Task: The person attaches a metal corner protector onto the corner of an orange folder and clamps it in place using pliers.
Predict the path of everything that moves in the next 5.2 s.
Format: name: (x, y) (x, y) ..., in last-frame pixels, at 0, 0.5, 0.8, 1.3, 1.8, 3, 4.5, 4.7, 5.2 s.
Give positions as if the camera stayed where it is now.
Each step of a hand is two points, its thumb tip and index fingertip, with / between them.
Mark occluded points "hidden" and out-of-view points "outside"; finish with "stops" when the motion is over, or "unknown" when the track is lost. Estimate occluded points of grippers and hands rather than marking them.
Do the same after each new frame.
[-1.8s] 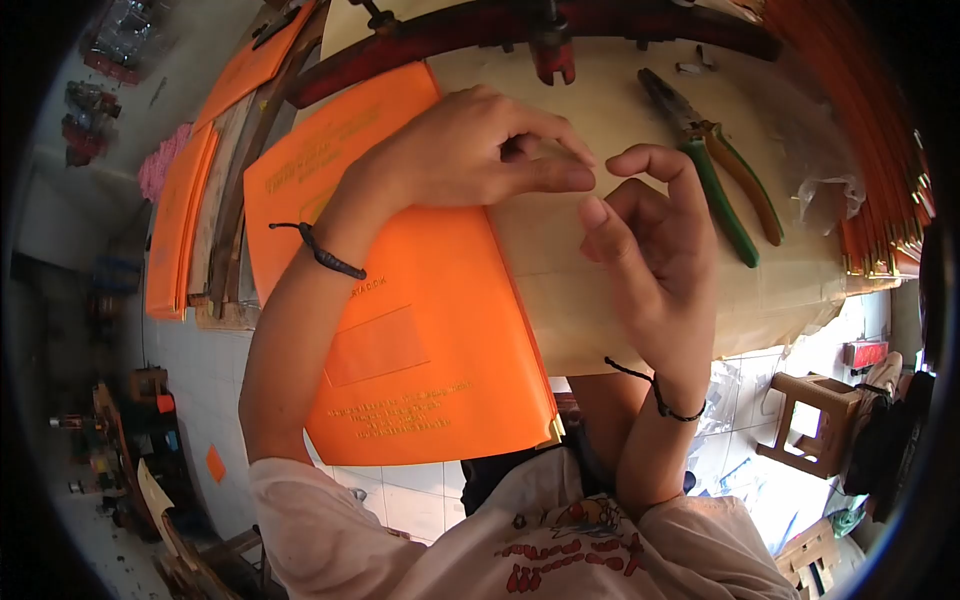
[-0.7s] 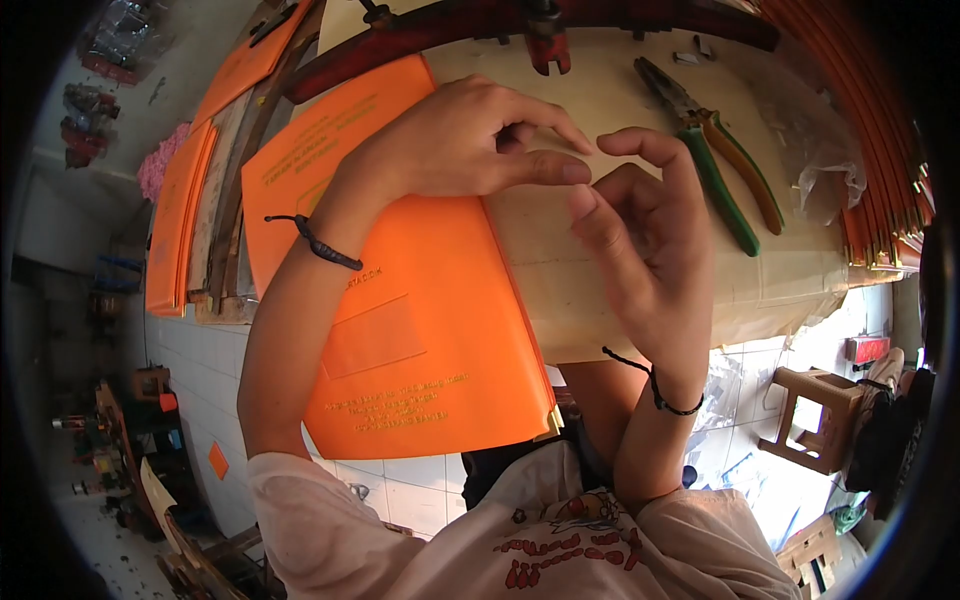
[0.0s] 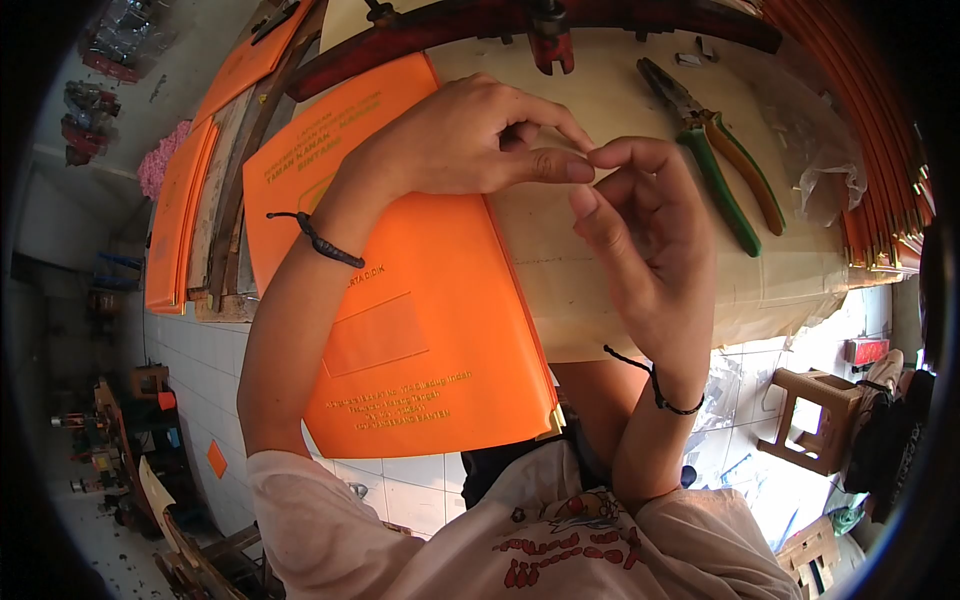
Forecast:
left hand: (568, 181)/(563, 149) (563, 202)/(569, 150) (570, 197)/(571, 153) (559, 196)/(553, 149) (584, 262)/(589, 229) (606, 257)/(588, 239) (589, 261)/(564, 237) (602, 259)/(567, 236) (576, 247)/(557, 248)
right hand: (577, 195)/(597, 156) (635, 177)/(621, 135) (643, 174)/(625, 134) (620, 177)/(615, 136) (597, 214)/(599, 136) (600, 206)/(594, 126) (582, 211)/(585, 163) (584, 214)/(587, 166) (579, 213)/(584, 156)

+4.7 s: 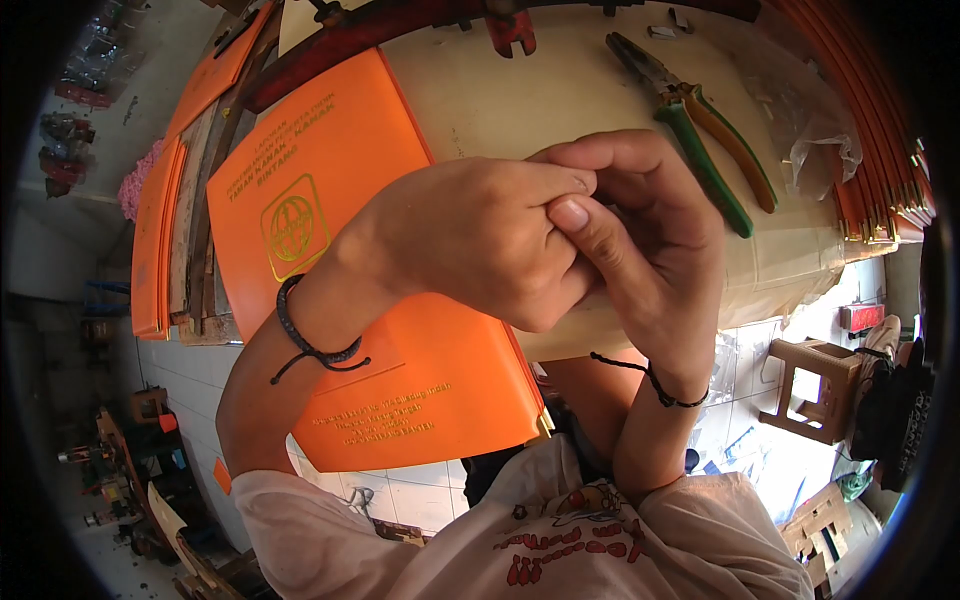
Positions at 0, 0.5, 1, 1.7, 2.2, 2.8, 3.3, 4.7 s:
left hand: (580, 252)/(539, 232) (550, 243)/(528, 246) (550, 247)/(529, 247) (539, 238)/(515, 228) (515, 222)/(489, 233) (525, 221)/(496, 234) (525, 207)/(496, 219) (536, 238)/(514, 236)
right hand: (552, 208)/(553, 155) (548, 208)/(549, 144) (553, 203)/(550, 143) (561, 188)/(562, 108) (558, 194)/(564, 109) (560, 198)/(566, 112) (568, 191)/(564, 113) (561, 206)/(551, 119)

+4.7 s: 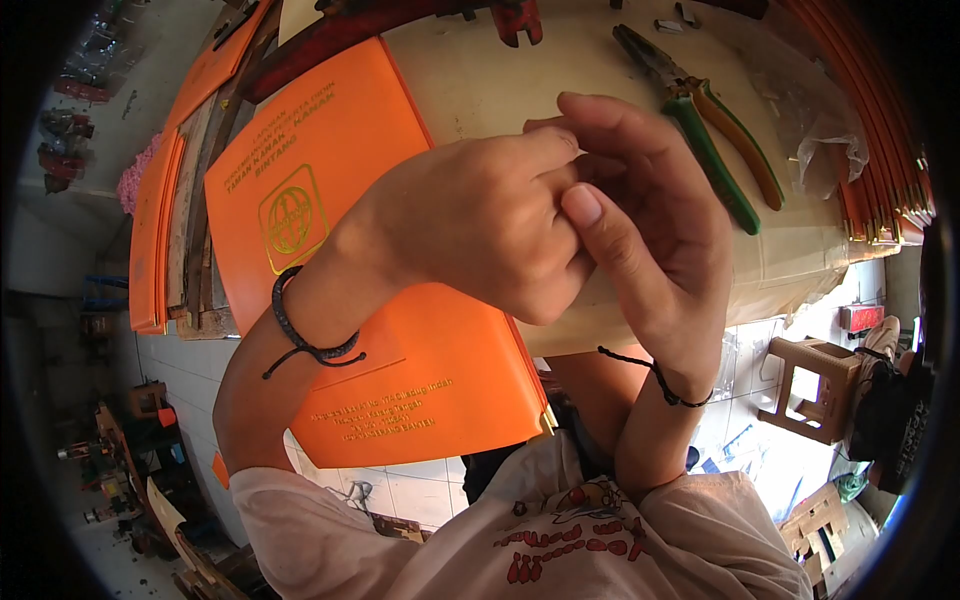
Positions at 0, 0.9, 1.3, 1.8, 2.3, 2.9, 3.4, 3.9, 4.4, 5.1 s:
left hand: (541, 231)/(520, 228) (534, 239)/(508, 239) (536, 238)/(515, 232) (544, 234)/(541, 226) (553, 222)/(538, 220) (553, 257)/(550, 230) (563, 253)/(552, 230) (561, 232)/(547, 227) (564, 235)/(538, 231) (575, 229)/(571, 221)
right hand: (570, 198)/(559, 108) (576, 188)/(535, 133) (580, 189)/(545, 117) (639, 176)/(593, 152) (616, 191)/(562, 166) (605, 176)/(572, 118) (613, 171)/(568, 116) (604, 175)/(555, 136) (578, 204)/(547, 132) (660, 152)/(579, 121)

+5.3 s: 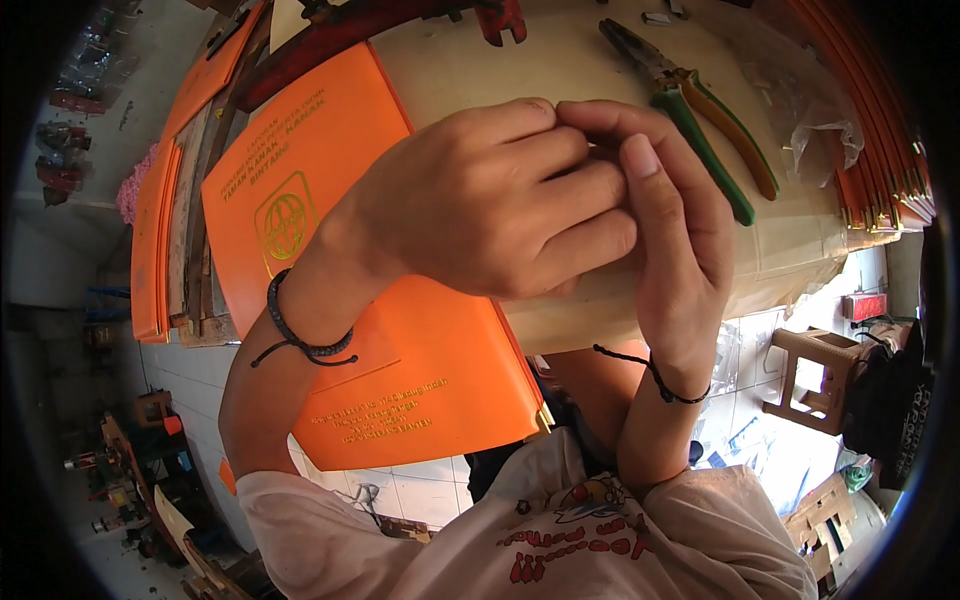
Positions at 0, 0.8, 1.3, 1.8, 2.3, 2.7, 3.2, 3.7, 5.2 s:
left hand: (560, 223)/(561, 210) (610, 176)/(655, 128) (607, 185)/(671, 129) (557, 163)/(574, 161) (528, 173)/(530, 165) (541, 190)/(541, 178) (543, 189)/(531, 189) (548, 151)/(572, 136) (519, 149)/(495, 154)
right hand: (639, 142)/(562, 116) (670, 137)/(635, 72) (659, 131)/(619, 86) (641, 135)/(597, 107) (624, 166)/(599, 143) (525, 251)/(543, 155) (549, 231)/(542, 195) (698, 122)/(651, 79) (552, 170)/(546, 140)

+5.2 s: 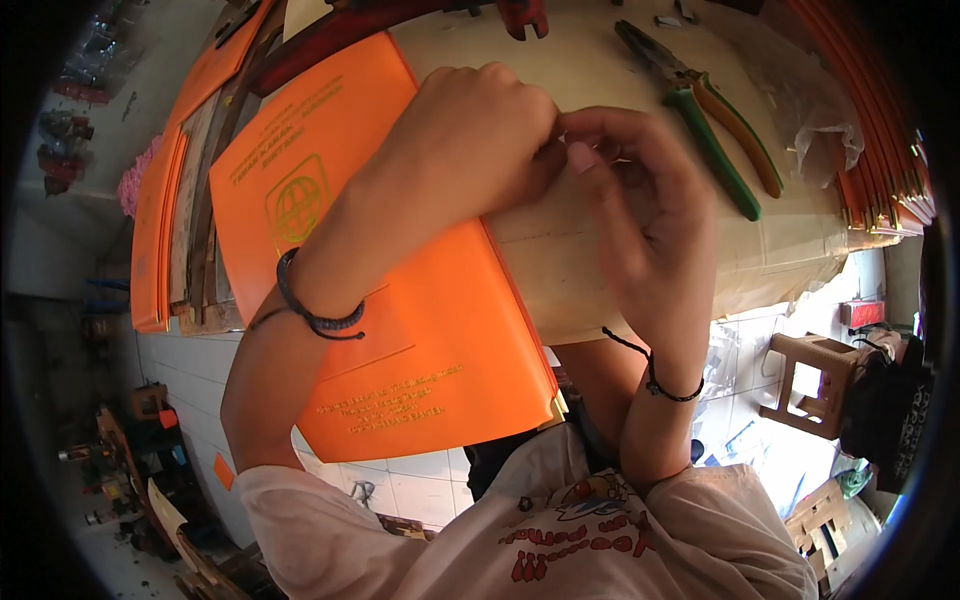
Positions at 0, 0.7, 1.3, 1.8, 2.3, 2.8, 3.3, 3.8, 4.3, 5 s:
orange folder with gold print: (372, 250) (372, 250) (372, 250) (364, 264) (362, 264) (352, 259) (345, 263) (336, 272) (336, 275) (346, 268)
left hand: (537, 140)/(514, 144) (531, 146)/(480, 133) (537, 145)/(497, 143) (548, 390)/(540, 317) (551, 422)/(563, 389) (561, 391)/(559, 360) (570, 399)/(568, 365) (559, 413)/(550, 409) (537, 451)/(530, 490) (420, 439)/(506, 379)
right hand: (574, 159)/(569, 130) (530, 216)/(495, 179) (483, 291)/(486, 236) (492, 282)/(504, 242) (498, 260)/(504, 239) (509, 243)/(509, 221) (540, 257)/(535, 232) (573, 424)/(550, 378) (560, 437)/(524, 377) (555, 446)/(532, 404)

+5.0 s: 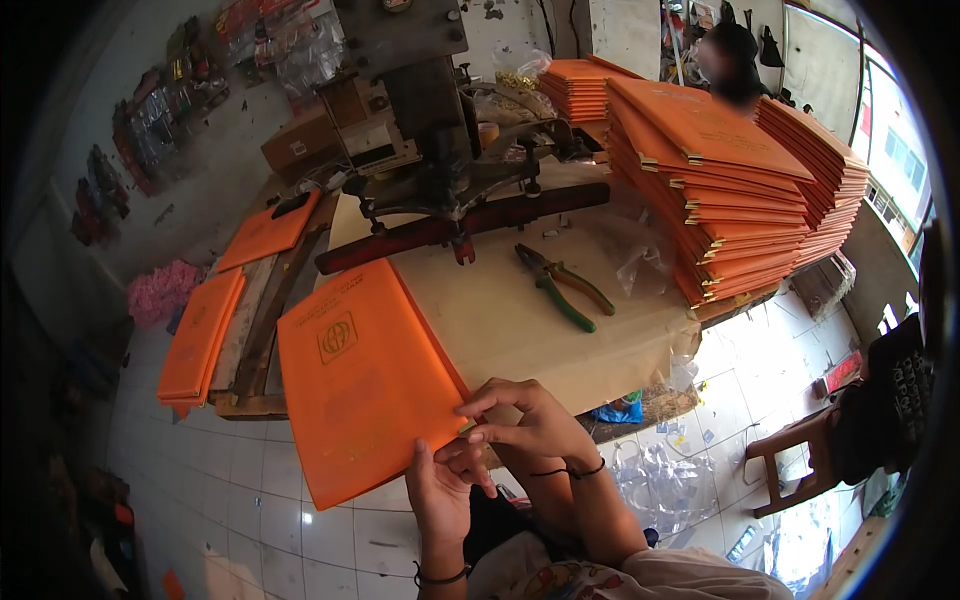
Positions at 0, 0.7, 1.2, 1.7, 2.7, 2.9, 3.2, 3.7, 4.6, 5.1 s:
gold metal corner protector: (470, 426) (477, 433) (474, 441) (478, 435) (486, 438) (483, 436) (483, 437) (483, 434) (489, 443) (488, 442)
left hand: (404, 443)/(451, 424) (423, 450)/(467, 433) (411, 440)/(482, 421) (436, 431)/(495, 417) (436, 444)/(491, 424) (441, 440)/(492, 422) (435, 444)/(491, 437) (446, 443)/(486, 431) stops
right hand: (472, 436)/(458, 412) (480, 444)/(475, 417) (495, 442)/(483, 430) (489, 436)/(488, 422) (560, 320)/(570, 297) (552, 361)/(560, 344) (495, 448)/(498, 431) (494, 445)/(492, 424) (596, 231)/(592, 223) (570, 231)/(571, 213)

